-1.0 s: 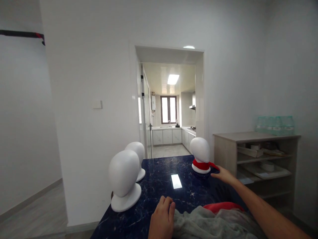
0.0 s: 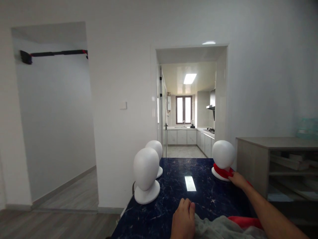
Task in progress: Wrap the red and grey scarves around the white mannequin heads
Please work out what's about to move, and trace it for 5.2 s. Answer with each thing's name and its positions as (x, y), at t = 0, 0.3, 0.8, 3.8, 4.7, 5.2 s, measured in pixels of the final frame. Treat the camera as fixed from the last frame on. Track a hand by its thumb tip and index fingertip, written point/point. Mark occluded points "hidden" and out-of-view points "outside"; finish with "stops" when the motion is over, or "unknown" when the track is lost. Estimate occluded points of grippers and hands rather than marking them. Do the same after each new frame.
white mannequin head: (223, 157) (208, 161) (191, 177) (186, 177) (124, 212) (126, 205)
red scarf: (224, 173) (212, 177) (199, 201) outside stops
left hand: (191, 203)/(194, 210) (189, 202)/(189, 204) (193, 213)/(180, 188) (190, 200)/(179, 176) (126, 238)/(122, 207) unknown
right hand: (228, 178)/(230, 178) (220, 180)/(220, 180) (205, 196)/(206, 193) outside outside outside

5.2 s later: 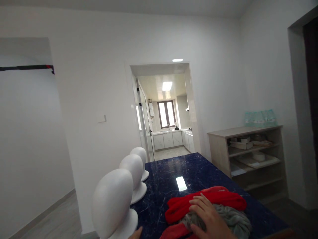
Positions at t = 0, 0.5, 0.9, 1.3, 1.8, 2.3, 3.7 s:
red scarf: (205, 199) (196, 200) (189, 183) (170, 184) (150, 186) stops
grey scarf: (228, 219) (216, 212) (202, 192) (181, 184) (161, 176) stops
coral pink scarf: (175, 232) (171, 229) (190, 208) (184, 204) (176, 197) (166, 188) (166, 188)
right hand: (197, 229)/(189, 212) (232, 208)/(216, 195) (225, 191)/(222, 182) (223, 191)/(221, 183) (220, 193)/(218, 186) (189, 187)/(188, 182) (188, 192)/(187, 191)

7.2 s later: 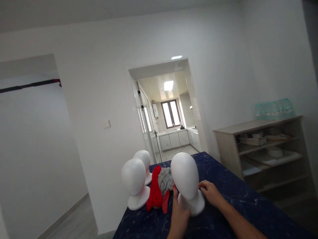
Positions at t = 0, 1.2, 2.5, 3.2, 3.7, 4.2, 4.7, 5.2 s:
red scarf: (155, 190) (146, 181) (205, 142) (215, 197) (211, 209) (204, 202) (197, 203) (195, 211)
left hand: (190, 209)/(177, 188) (139, 156)/(141, 161) (136, 133)/(147, 129) (151, 165)/(152, 163) (172, 208)/(171, 204) (201, 210)/(198, 202) (200, 208)/(197, 199) (190, 206)/(189, 199)
right hand: (202, 189)/(198, 189) (212, 177)/(209, 177) (232, 148)/(231, 152) (201, 168)/(205, 174) (200, 189)/(200, 189) (199, 199)/(199, 196) (194, 214)/(191, 206) (209, 210)/(200, 210)

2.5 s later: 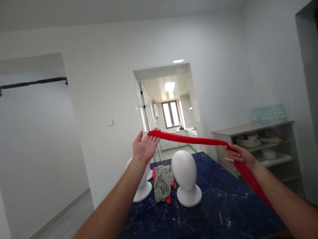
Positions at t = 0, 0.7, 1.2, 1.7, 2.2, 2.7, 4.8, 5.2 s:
red scarf: (204, 141) (210, 190) (206, 201) (201, 195) (194, 196) (192, 202) (194, 192) (191, 193)
left hand: (143, 131)/(152, 128) (153, 161)/(154, 160) (172, 198)/(172, 195) (198, 201)/(196, 194) (197, 199)/(195, 191) (188, 197)/(187, 192) (192, 210)/(181, 180) (192, 209)/(184, 181)
right hand: (227, 146)/(226, 150) (199, 165)/(202, 170) (197, 184)/(197, 184) (196, 192)/(196, 190) (192, 204)/(189, 197) (205, 202)/(197, 201) (215, 180)/(210, 176) (187, 190)/(190, 179)

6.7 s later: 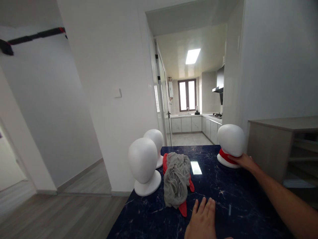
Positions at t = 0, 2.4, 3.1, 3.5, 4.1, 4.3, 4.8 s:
white mannequin head: (231, 143) (253, 150) stops
white mannequin head: (144, 163) (207, 202) outside outside stops
red scarf: (229, 158) (263, 173) stops
grey scarf: (176, 178) (176, 178) (176, 178) (177, 183) (164, 187) (160, 188) (143, 210)
left hand: outside/(216, 201) (204, 207)/(184, 179) outside/(200, 198) (169, 207)/(173, 186) unknown
right hand: (228, 156)/(232, 151) (245, 202)/(245, 203) (246, 203)/(246, 205) (244, 202)/(244, 204) (246, 203)/(246, 205) (247, 203)/(246, 205) (291, 238)/(286, 234)

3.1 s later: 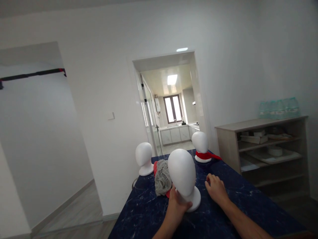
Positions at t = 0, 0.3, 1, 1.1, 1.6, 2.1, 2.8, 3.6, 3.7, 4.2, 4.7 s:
grey scarf: (162, 178) (163, 177) (153, 177) (150, 177) (141, 176) (155, 173) (152, 200) (156, 203) (157, 204) (151, 212) (170, 175)
left hand: (189, 206)/(179, 185) (159, 196)/(162, 182) unknown
right hand: (207, 181)/(207, 183) (207, 181)/(207, 183) (208, 182)/(208, 184) (208, 182)/(208, 184) (203, 178)/(205, 178) (151, 192)/(152, 180) (152, 168)/(153, 165) unknown

